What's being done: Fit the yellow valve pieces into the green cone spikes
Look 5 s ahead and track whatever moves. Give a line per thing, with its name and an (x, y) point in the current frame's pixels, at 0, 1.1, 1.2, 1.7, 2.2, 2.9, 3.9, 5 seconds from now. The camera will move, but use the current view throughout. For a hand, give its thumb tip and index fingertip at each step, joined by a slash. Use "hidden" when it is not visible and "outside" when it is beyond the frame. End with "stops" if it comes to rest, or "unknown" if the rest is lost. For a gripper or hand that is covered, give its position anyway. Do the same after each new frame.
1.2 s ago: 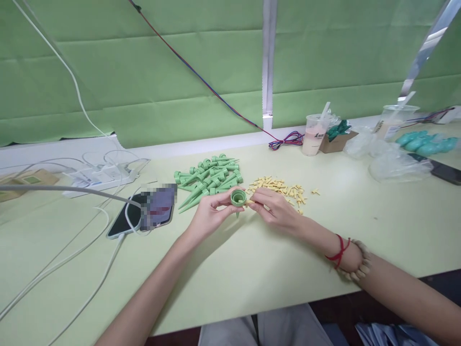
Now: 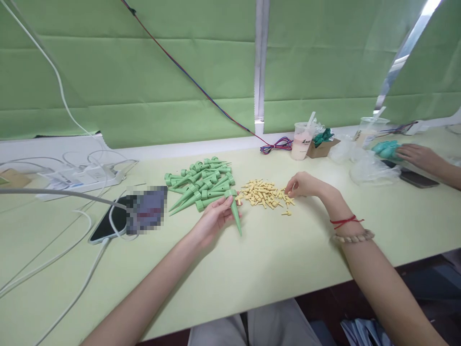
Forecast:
yellow valve piece: (287, 194) (252, 192) (245, 197) (243, 202) (245, 202) (245, 203) stops
left hand: (235, 197)/(240, 195) (240, 202)/(234, 186) (237, 200)/(235, 187) (238, 201)/(241, 202) (241, 208)/(239, 192) (238, 205)/(240, 190) (240, 207)/(240, 192) (242, 209)/(242, 194)
right hand: (289, 195)/(286, 194) (253, 190)/(251, 195) (251, 194)/(247, 199) (247, 204)/(248, 210) (245, 200)/(254, 212) (247, 204)/(253, 215) (242, 203)/(250, 215) (242, 199)/(254, 211)

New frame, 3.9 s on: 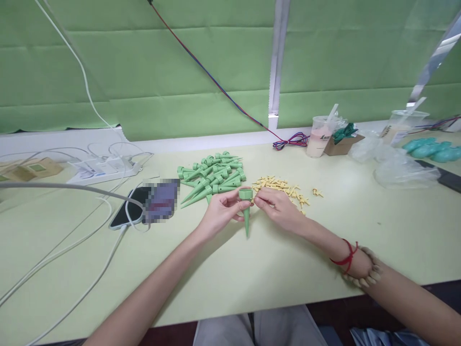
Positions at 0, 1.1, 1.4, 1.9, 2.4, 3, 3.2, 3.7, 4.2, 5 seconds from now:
green cone spike: (246, 209) (248, 198) (247, 206) (247, 200) (244, 197) (246, 206) (247, 206) (242, 195) stops
yellow valve piece: (254, 200) (256, 202) (254, 197) (256, 194) (253, 195) (255, 198) (255, 197) (249, 188) stops
left hand: (252, 203)/(252, 187) (254, 205)/(253, 189) (249, 196)/(255, 193) (250, 197)/(250, 182) (251, 201)/(249, 182) (252, 202)/(250, 187) (251, 199)/(251, 185) (242, 192)/(241, 175) (239, 190)/(240, 175) (241, 189)/(244, 175)
right hand: (254, 199)/(261, 212) (253, 195)/(266, 208) (258, 196)/(262, 207) (264, 186)/(264, 205) (253, 195)/(253, 200) (251, 202)/(253, 200) (252, 199)/(254, 198) (269, 175)/(262, 164) (271, 173)/(259, 173) (262, 193)/(257, 162)

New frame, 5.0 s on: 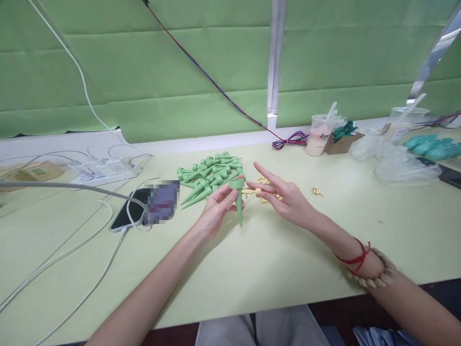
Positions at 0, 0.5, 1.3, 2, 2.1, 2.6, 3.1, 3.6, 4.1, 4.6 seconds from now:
green cone spike: (238, 198) (240, 196) (242, 197) (244, 201) stops
yellow valve piece: (248, 191) (252, 193) (253, 193) (254, 195) stops
left hand: (240, 190)/(243, 175) (245, 197)/(245, 178) (246, 195)/(246, 178) (249, 200)/(249, 181) (248, 198)/(249, 182) (248, 197)/(251, 187) (250, 201)/(252, 188) (250, 200)/(254, 194) (248, 196)/(252, 199) (250, 200)/(249, 184)
right hand: (261, 193)/(255, 162) (257, 195)/(259, 205) (258, 188)/(256, 205) (256, 191)/(262, 211) (258, 188)/(263, 213) (254, 194)/(265, 209) stops

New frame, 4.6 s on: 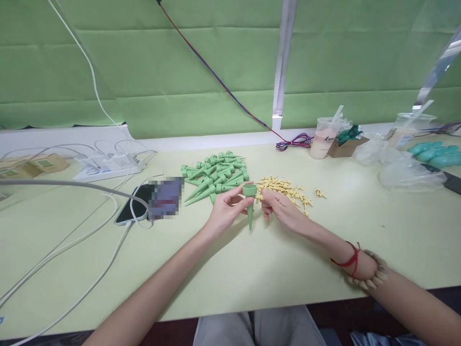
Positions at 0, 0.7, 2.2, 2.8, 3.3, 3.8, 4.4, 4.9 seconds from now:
green cone spike: (250, 202) (290, 163) stops
green cone spike: hidden hidden (227, 190) (239, 193) (242, 197) (251, 200) (257, 204) (242, 199)
yellow valve piece: hidden hidden hidden hidden (284, 187) (271, 182) (264, 192) (278, 218)
left hand: (254, 198)/(253, 183) (232, 199)/(228, 190) (242, 190)/(234, 187) (243, 189)/(235, 179) (248, 191)/(238, 183) (253, 194)/(245, 181) (254, 197)/(252, 179) (244, 186)/(243, 195)
right hand: (262, 189)/(268, 206) (289, 168)/(288, 172) (264, 203)/(266, 179) (282, 192)/(282, 184) (283, 188)/(281, 187) (272, 183)/(266, 176) (268, 193)/(266, 185) (276, 214)/(270, 216)

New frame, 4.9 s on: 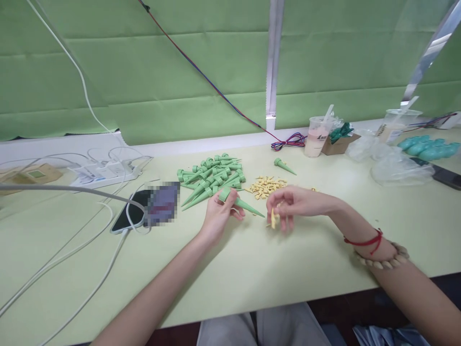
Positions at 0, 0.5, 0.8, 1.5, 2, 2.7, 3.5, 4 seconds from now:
green cone spike: (238, 202) (239, 191) (246, 202) (248, 210) (246, 208) (250, 205) (249, 208) (251, 210)
yellow valve piece: (274, 218) (265, 218) (260, 192) (257, 198) (256, 202) (259, 199) stops
left hand: (239, 188)/(239, 198) (227, 183)/(235, 181) (242, 189)/(235, 187) (252, 205)/(249, 185) (252, 205)/(248, 183) (255, 207)/(251, 182) (253, 201)/(252, 185) (257, 204)/(255, 186)
right hand: (271, 215)/(266, 217) (263, 214)/(266, 218) (263, 191)/(261, 189) (262, 201)/(258, 193) (264, 202)/(257, 203) (265, 200)/(258, 198) (263, 200)/(258, 200) (261, 194)/(271, 212)

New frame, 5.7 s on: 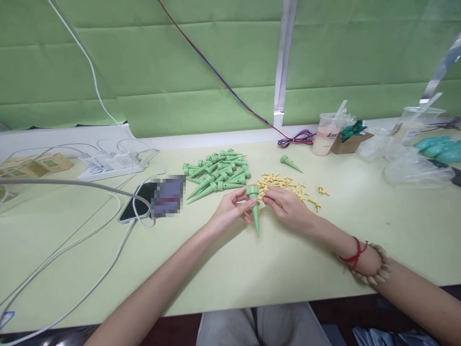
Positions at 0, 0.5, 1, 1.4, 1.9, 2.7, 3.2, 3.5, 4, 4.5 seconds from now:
left hand: (260, 200)/(261, 192) (258, 196)/(260, 192) (260, 203)/(260, 184) (259, 196)/(256, 178) (258, 205)/(257, 182) (264, 204)/(260, 184) (263, 201)/(257, 182) (263, 202)/(261, 183) stops
right hand: (265, 198)/(268, 208) (263, 198)/(269, 202) (263, 195)/(275, 208) (266, 195)/(268, 198) (265, 197)/(273, 208) (265, 199)/(272, 208) (263, 198)/(269, 206) (266, 201)/(267, 204) (266, 199)/(273, 206) (266, 197)/(272, 210)

